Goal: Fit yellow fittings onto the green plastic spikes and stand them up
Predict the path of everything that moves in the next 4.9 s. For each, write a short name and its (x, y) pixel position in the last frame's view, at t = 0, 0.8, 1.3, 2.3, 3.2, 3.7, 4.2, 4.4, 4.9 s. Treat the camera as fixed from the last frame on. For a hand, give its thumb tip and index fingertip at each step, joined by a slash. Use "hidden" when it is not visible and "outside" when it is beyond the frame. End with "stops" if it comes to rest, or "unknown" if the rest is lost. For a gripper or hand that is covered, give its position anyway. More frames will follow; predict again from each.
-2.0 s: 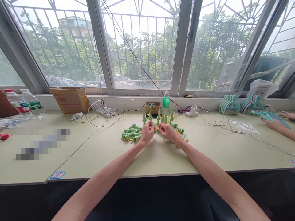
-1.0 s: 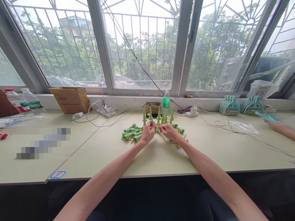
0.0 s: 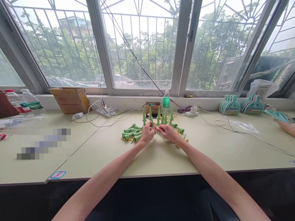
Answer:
right hand: (158, 129)/(161, 133) (157, 129)/(159, 132) (158, 128)/(163, 134) (157, 130)/(162, 134) (158, 129)/(162, 135) (159, 126)/(163, 133) (160, 124)/(165, 131) stops

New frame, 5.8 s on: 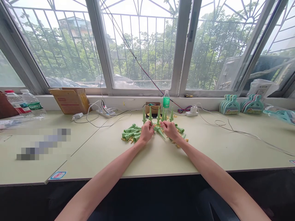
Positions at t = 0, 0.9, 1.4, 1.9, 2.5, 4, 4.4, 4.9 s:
left hand: (155, 125)/(153, 127) (155, 126)/(154, 127) (155, 126)/(154, 125) (149, 127)/(151, 124) (150, 129)/(152, 128) (151, 133)/(152, 128) stops

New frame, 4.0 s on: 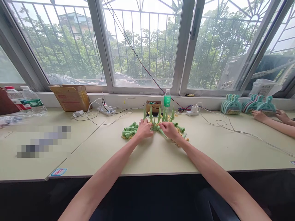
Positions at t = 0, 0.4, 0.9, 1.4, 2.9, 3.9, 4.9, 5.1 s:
green plastic spike: hidden hidden hidden hidden (147, 138) (153, 133) (161, 133) (163, 137)
left hand: (152, 131)/(153, 127) (150, 131)/(152, 127) (152, 130)/(152, 129) (152, 129)/(151, 130) (150, 123)/(149, 124) (154, 127)/(151, 127) (164, 129)/(158, 130) (166, 132)/(161, 133)
right hand: (160, 124)/(163, 130) (159, 124)/(163, 130) (159, 124)/(162, 131) (159, 124)/(162, 130) (158, 127)/(161, 132) (159, 127)/(161, 131) (167, 118)/(169, 125) (168, 117)/(169, 124)

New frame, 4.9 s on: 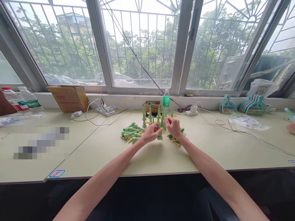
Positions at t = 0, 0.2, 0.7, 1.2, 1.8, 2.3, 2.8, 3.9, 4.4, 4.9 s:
green plastic spike: (160, 133) (162, 137) (160, 136) (155, 131) stops
left hand: (163, 129)/(157, 130) (166, 132)/(160, 133) (165, 130)/(159, 132) (158, 127)/(155, 130) (159, 127)/(153, 131) (160, 128)/(151, 131) (160, 128)/(151, 131) (157, 124)/(156, 129) (159, 126)/(157, 128) (158, 128)/(156, 131)
right hand: (166, 118)/(168, 125) (167, 117)/(168, 124) (168, 116)/(169, 123) (170, 116)/(172, 123) (171, 115)/(173, 122) (172, 117)/(173, 122) (167, 129)/(169, 131) (166, 134)/(168, 133) (166, 134)/(168, 133) (166, 132)/(168, 133)

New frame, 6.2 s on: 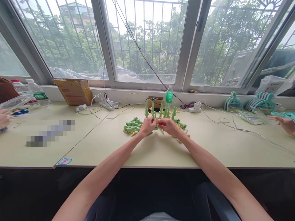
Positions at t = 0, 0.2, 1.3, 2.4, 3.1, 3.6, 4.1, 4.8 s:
left hand: (157, 118)/(152, 124) (158, 118)/(152, 124) (159, 120)/(159, 123) stops

